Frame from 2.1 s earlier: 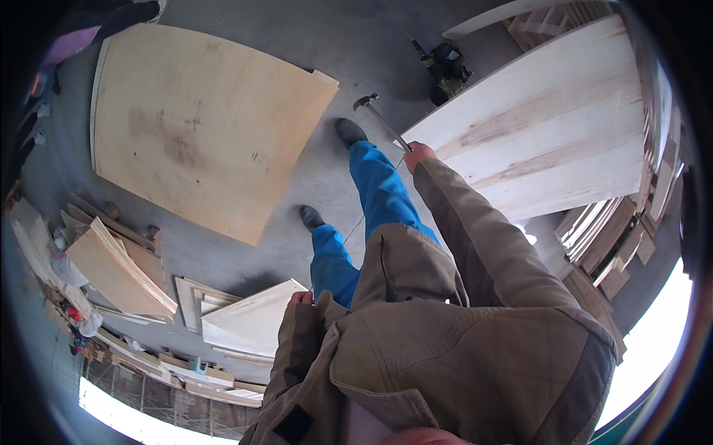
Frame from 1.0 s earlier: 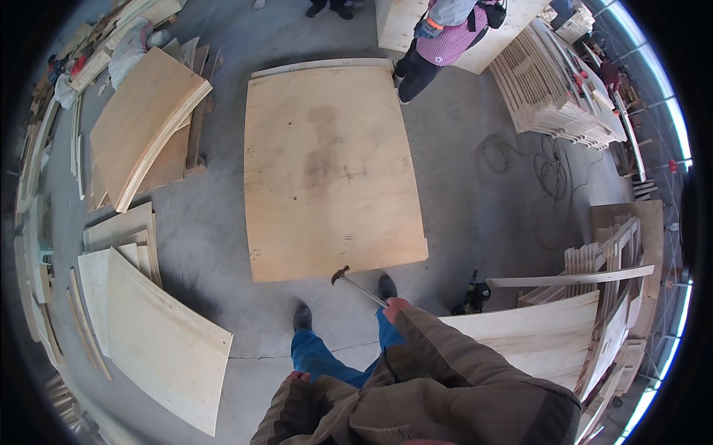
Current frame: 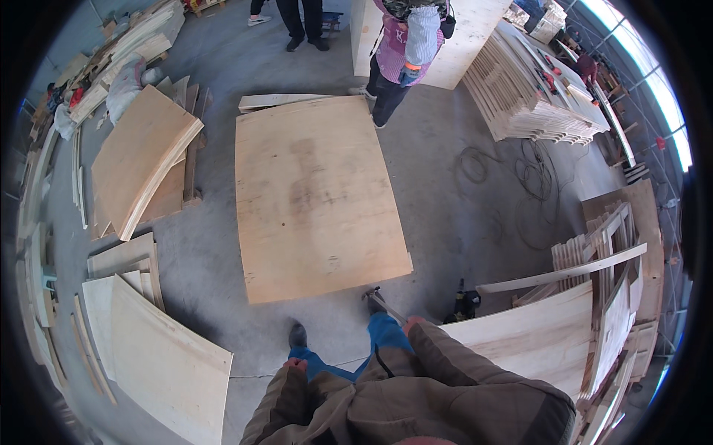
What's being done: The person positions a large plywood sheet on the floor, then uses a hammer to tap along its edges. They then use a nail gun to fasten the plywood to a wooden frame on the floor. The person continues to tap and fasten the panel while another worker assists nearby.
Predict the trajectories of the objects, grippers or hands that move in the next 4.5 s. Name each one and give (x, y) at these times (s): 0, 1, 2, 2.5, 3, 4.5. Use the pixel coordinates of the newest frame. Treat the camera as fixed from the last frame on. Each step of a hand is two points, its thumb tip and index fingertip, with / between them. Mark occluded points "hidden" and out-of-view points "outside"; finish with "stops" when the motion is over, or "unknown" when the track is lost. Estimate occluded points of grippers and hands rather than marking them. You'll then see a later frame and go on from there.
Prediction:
claw hammer with metal handle: (383, 305) hidden hidden hidden hidden (348, 302)
left hand: (306, 361)/(302, 363) (296, 355)/(290, 357) (293, 356)/(289, 356) (293, 356)/(290, 357) (296, 355)/(292, 357) (305, 385)/(307, 387)

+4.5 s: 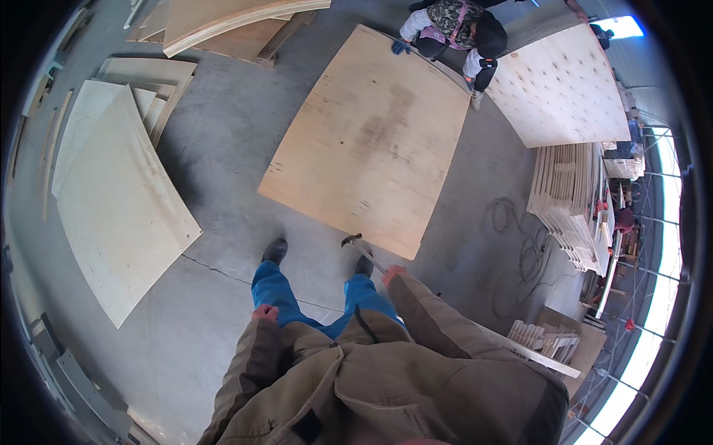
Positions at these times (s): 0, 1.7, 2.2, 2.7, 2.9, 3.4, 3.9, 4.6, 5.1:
claw hammer with metal handle: (364, 253) (368, 261) (363, 253) (320, 241) (290, 233) (278, 229) (271, 178) (264, 161) (257, 163)
left hand: (275, 308)/(274, 310) (284, 309)/(280, 311) (281, 315)/(279, 317) (262, 311)/(262, 312) (259, 311)/(261, 313) (263, 303)/(265, 306) (260, 249)/(259, 251) (262, 290)/(260, 289) (262, 288)/(260, 287)
right hand: (383, 276)/(386, 274) (387, 286)/(391, 283) (383, 276)/(388, 271) (344, 259)/(354, 256) (322, 251)/(331, 247) (300, 233)/(311, 233) (290, 192)/(295, 201) (274, 162)/(272, 161) (267, 160)/(267, 160)

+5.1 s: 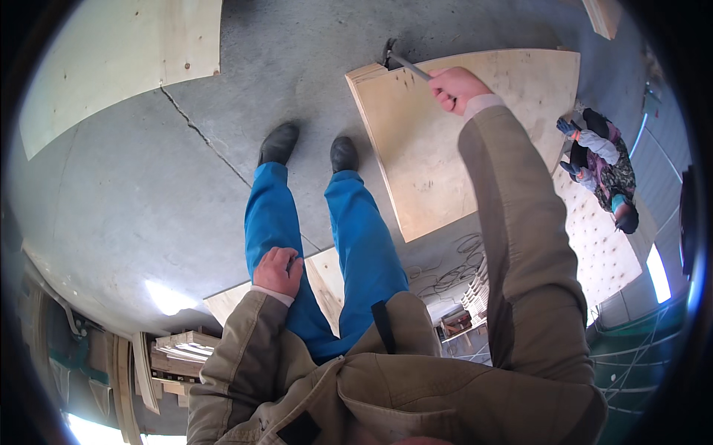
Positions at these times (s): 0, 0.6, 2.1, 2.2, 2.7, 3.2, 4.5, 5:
claw hammer with metal handle: (409, 66) (442, 45) (451, 257) (446, 263) (454, 248) (453, 242) (458, 258) (434, 247)
left hand: (298, 262)/(295, 257) (297, 258)/(293, 253) (319, 243)/(315, 237) (319, 245)/(315, 240) (337, 254)/(334, 248) (337, 272)/(338, 267) (332, 261)/(329, 257) (343, 267)/(338, 263)
right hand: (432, 84)/(427, 80) (456, 63)/(455, 57) (445, 287)/(445, 278) (442, 288)/(442, 281) (445, 266)/(446, 259) (446, 261)/(447, 255) (447, 276)/(449, 271) (431, 266)/(433, 259)

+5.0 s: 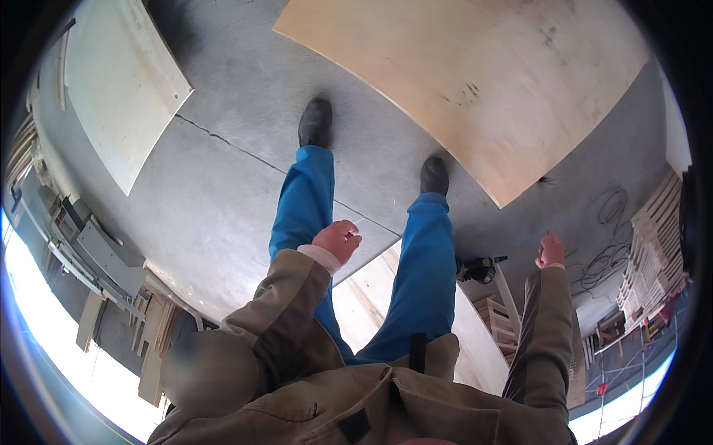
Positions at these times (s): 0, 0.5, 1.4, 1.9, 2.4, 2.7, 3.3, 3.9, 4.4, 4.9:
claw hammer with metal handle: (546, 207) (592, 198) outside outside outside outside (425, 95) (528, 242) (530, 247) (520, 237)
left hand: (358, 237)/(354, 233) (363, 236)/(361, 232) (366, 213)/(367, 207) (365, 207)/(367, 200) (366, 204)/(368, 198) (369, 204)/(370, 198) (375, 211)/(372, 207) (328, 224)/(324, 217) (366, 245)/(362, 238) (361, 243)/(358, 236)
right hand: (546, 238)/(549, 227) (575, 226)/(581, 219) (312, 13)/(322, 1) (315, 13)/(325, 0) (317, 16)/(326, 3) (314, 15)/(323, 4) (454, 173)/(458, 154) (511, 261)/(511, 254) (514, 265)/(513, 257) (507, 260)/(505, 251)

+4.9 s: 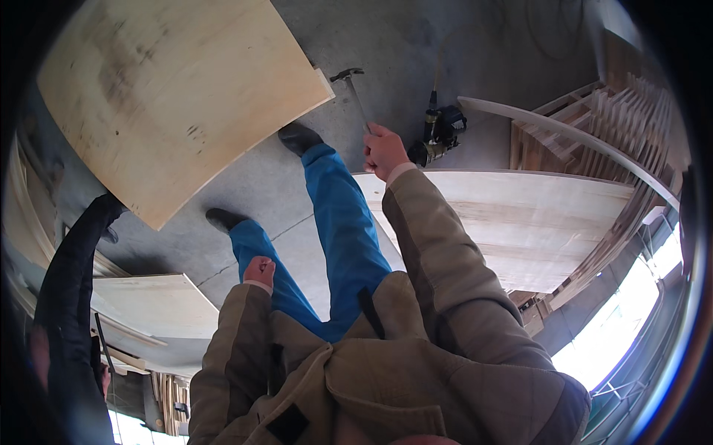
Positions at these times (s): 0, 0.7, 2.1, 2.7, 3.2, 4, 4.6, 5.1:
claw hammer with metal handle: (356, 98) (409, 79) (403, 108) (220, 168) (176, 204) (387, 95) (384, 87) (383, 94)
left hand: (272, 263)/(269, 260) (272, 261)/(269, 259) (270, 271)/(267, 269) (254, 303)/(253, 299) (248, 306)/(250, 302) (263, 290)/(263, 288) (270, 285)/(267, 283) (275, 282)/(273, 280)
right hand: (372, 131)/(373, 121) (408, 118)/(411, 108) (412, 141)/(411, 132) (257, 201)/(258, 179) (198, 216)/(196, 201) (411, 124)/(408, 119) (403, 112)/(403, 105) (398, 122)/(396, 118)

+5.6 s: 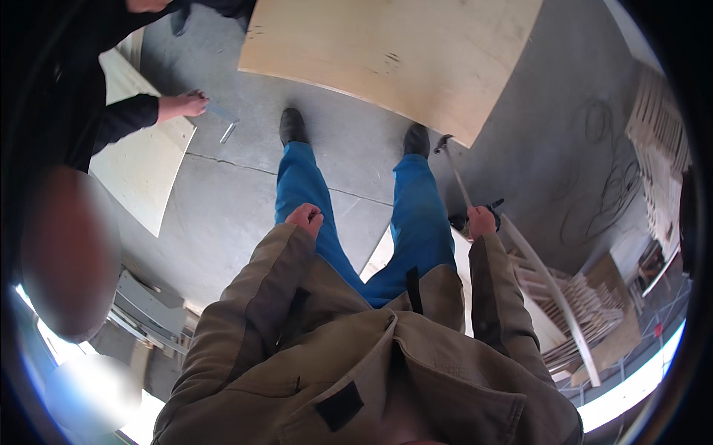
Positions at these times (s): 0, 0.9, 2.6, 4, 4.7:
claw hammer with metal handle: (455, 170) (298, 130) (411, 166) (483, 178) (471, 38)
left hand: (320, 216)/(317, 210) (314, 241)/(312, 240) (315, 229)/(313, 228) (394, 216)/(388, 206) (363, 193)/(350, 186)
right hand: (468, 205)/(468, 213) (326, 141)/(329, 141) (431, 190)/(430, 189) (475, 213)/(473, 213) (504, 221)/(503, 220)

